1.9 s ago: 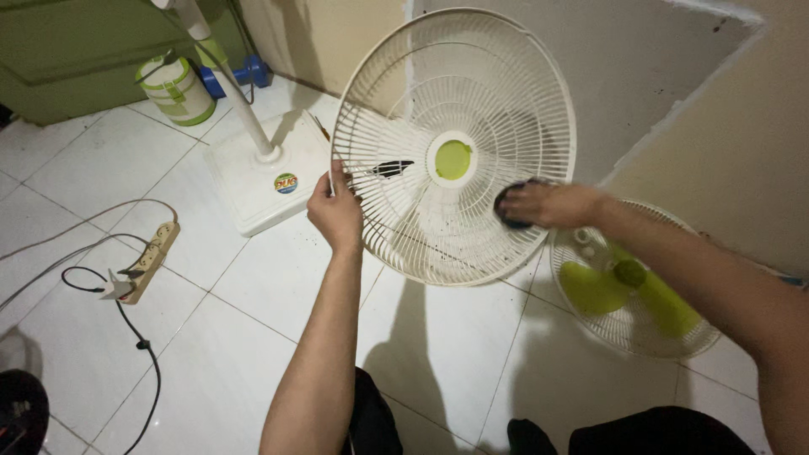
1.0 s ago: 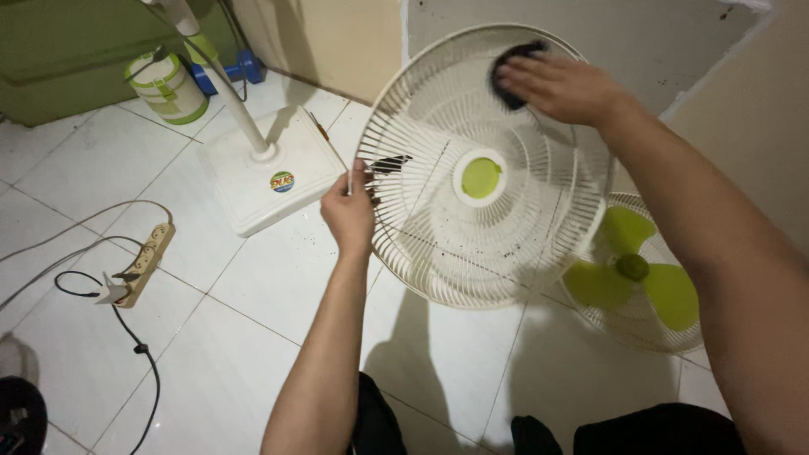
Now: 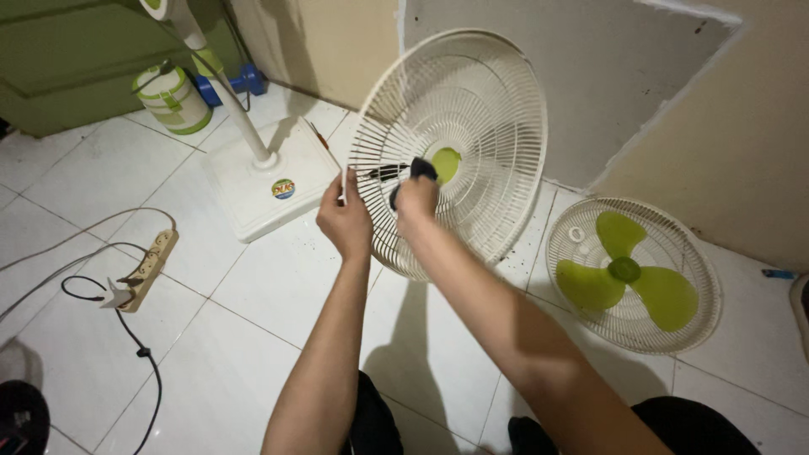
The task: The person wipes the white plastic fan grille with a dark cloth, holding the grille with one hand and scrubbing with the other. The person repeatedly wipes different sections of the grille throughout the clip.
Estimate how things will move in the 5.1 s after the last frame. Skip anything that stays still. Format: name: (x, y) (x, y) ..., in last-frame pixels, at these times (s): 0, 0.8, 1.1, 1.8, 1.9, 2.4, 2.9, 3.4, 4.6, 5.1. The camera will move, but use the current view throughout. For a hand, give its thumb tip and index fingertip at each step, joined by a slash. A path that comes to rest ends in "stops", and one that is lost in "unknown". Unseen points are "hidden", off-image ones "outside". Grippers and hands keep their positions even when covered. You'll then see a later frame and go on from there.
white fan grille with green center cap: (445, 162) (478, 178) (481, 177) (458, 158) (452, 158) (478, 181) (472, 177) (457, 156) (411, 179) (417, 232)
dark cleaning cloth: (417, 177) (555, 105) (490, 92) (479, 228) (507, 220) (429, 106) (483, 126) (474, 187) (488, 194) (481, 195)
left hand: (350, 175)/(343, 178) (370, 167)/(367, 173) (372, 168)/(378, 178) (335, 165)/(347, 174) (335, 165)/(344, 172) (364, 168)/(366, 175) (354, 167)/(362, 172) (341, 169)/(353, 176) (319, 198)/(309, 191) (367, 217)/(353, 205)
right hand: (413, 185)/(412, 176) (547, 110)/(566, 93) (482, 127)/(493, 95) (509, 240)/(466, 239) (526, 242)/(489, 229) (453, 123)/(428, 111) (506, 148)/(477, 128) (470, 215)/(481, 183) (501, 196)/(496, 181) (492, 197)/(483, 182)

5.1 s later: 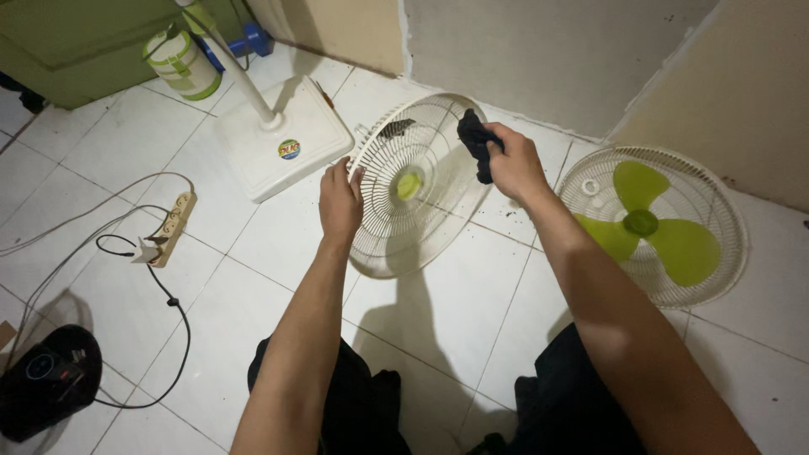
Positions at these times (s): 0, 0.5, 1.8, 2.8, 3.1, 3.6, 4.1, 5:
white fan grille with green center cap: (412, 185) (409, 189) (407, 209) (468, 104) (495, 104) (461, 101) (461, 82) (461, 90)
dark cleaning cloth: (478, 142) (477, 145) (498, 146) (599, 41) (542, 73) (535, 64) (586, 31) (446, 110)
left hand: (360, 170)/(347, 159) (370, 161)/(355, 152) (403, 191)/(368, 173) (308, 160)/(335, 141) (337, 154)/(366, 141) (308, 151)/(341, 135) (297, 151)/(336, 132) (309, 148)/(342, 137)
right hand: (489, 143)/(480, 127) (491, 147)/(481, 134) (511, 141)/(505, 131) (597, 89)/(620, 42) (532, 102)/(544, 58) (532, 104)/(541, 67) (576, 70)/(593, 22) (455, 139)/(446, 103)

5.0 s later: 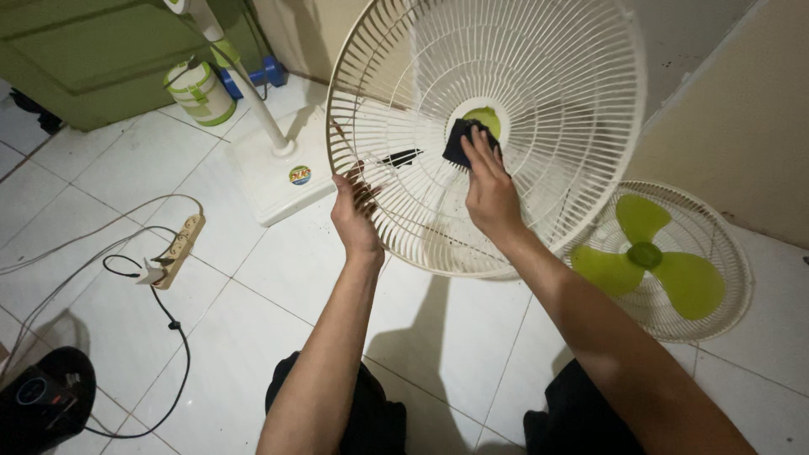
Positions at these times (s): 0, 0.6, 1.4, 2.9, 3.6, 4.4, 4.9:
white fan grille with green center cap: (482, 125) (474, 126) (508, 163) (507, 152) (483, 153) (492, 154) (451, 137)
dark cleaning cloth: (466, 143) (457, 146) (442, 133) (451, 136) (446, 234) (461, 77) (505, 208)
left hand: (336, 176)/(366, 166) (330, 175)/(359, 175) (368, 166)/(389, 184) (357, 158)/(380, 173) (340, 160)/(364, 174) (359, 158)/(377, 174) (322, 161)/(346, 171)
right hand: (475, 169)/(467, 136) (468, 168)/(463, 136) (443, 155)/(425, 129) (478, 138)/(456, 112) (480, 251)/(433, 251) (470, 103)/(461, 82) (520, 229)/(486, 224)

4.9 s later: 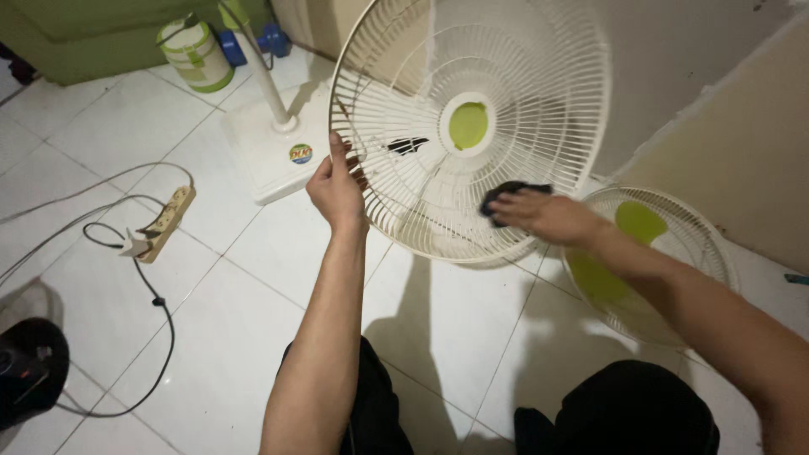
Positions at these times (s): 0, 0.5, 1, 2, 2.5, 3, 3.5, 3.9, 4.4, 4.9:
white fan grille with green center cap: (468, 124) (477, 128) (453, 121) (468, 124) (457, 159) (434, 218) (438, 229) (423, 228) (414, 181) (375, 161)
dark cleaning cloth: (511, 201) (557, 100) (429, 189) (416, 95) (541, 138) (532, 185) (525, 199) (503, 196) (518, 194) (529, 202)
left hand: (334, 136)/(357, 149) (341, 140)/(360, 149) (348, 137)/(351, 146) (347, 136)/(363, 150) (344, 150)/(348, 159) (413, 209)/(396, 186) (401, 217)/(392, 201) (335, 229)/(334, 237) (303, 175)/(320, 167) (301, 159)/(316, 161)
right hand: (523, 223)/(490, 216) (575, 127)/(553, 90) (419, 207)/(425, 188) (426, 118)/(410, 89) (557, 130)/(552, 114) (555, 157)/(540, 163) (511, 190)/(514, 192) (486, 190)/(491, 186) (500, 188)/(512, 175) (526, 186)/(521, 185)

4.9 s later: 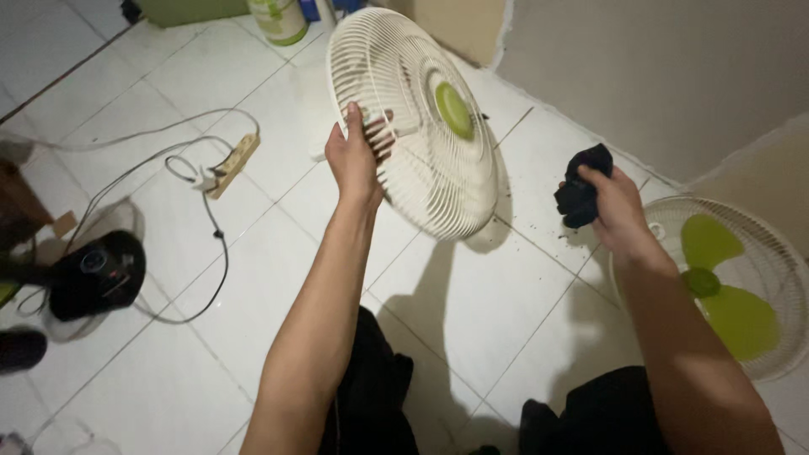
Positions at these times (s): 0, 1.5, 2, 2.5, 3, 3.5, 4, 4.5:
white fan grille with green center cap: (423, 120) (510, 157) (499, 156) (508, 127) (525, 131) (517, 115) (500, 86) (523, 88)
dark cleaning cloth: (582, 187) (511, 137) (530, 141) (554, 134) (555, 119) (603, 119) (495, 161) (634, 152)
left hand: (352, 107)/(367, 112) (454, 118)/(462, 155) (445, 114)/(455, 149) (413, 98)/(433, 128) (442, 109)/(455, 147) (399, 89)/(426, 115) (361, 95)/(397, 105) (371, 88)/(400, 112)
right hand: (581, 169)/(577, 167) (533, 154)/(507, 133) (526, 155)/(514, 128) (572, 158)/(555, 126) (556, 149)/(562, 117) (621, 145)/(620, 102) (522, 193)/(500, 158) (651, 141)/(650, 131)

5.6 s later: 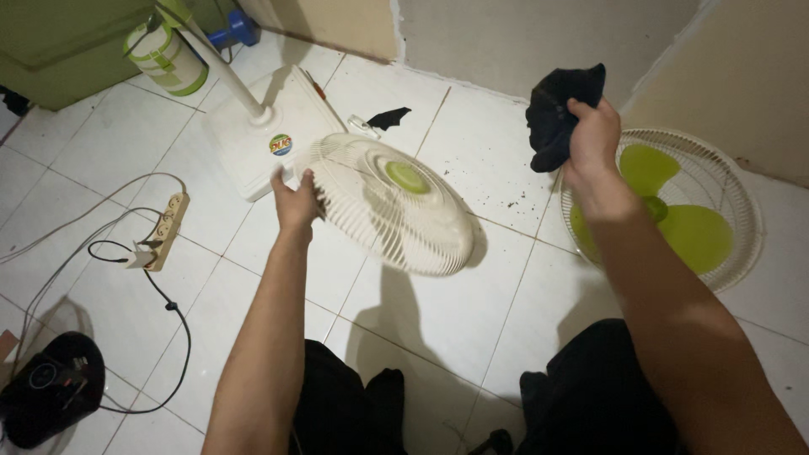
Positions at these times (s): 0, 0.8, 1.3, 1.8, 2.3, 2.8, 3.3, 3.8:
white fan grille with green center cap: (392, 200) (421, 186) (385, 176) (422, 178) (432, 109) (403, 98) (444, 119) (418, 93)
dark cleaning cloth: (559, 114) (554, 117) (540, 117) (507, 125) (467, 130) (424, 168) (421, 206) (406, 168)
left hand: (306, 171)/(284, 165) (362, 190)/(342, 157) (359, 181)/(337, 152) (328, 148)/(336, 149) (273, 143)/(306, 129) (250, 148)/(285, 128) (297, 146)/(325, 136) (265, 149)/(294, 128)
right hand: (573, 99)/(562, 87) (566, 99)/(558, 90) (556, 102)/(549, 90) (506, 125)/(510, 112) (481, 129)/(483, 114) (434, 189)/(464, 155) (428, 207)/(417, 171) (394, 222)/(400, 171)

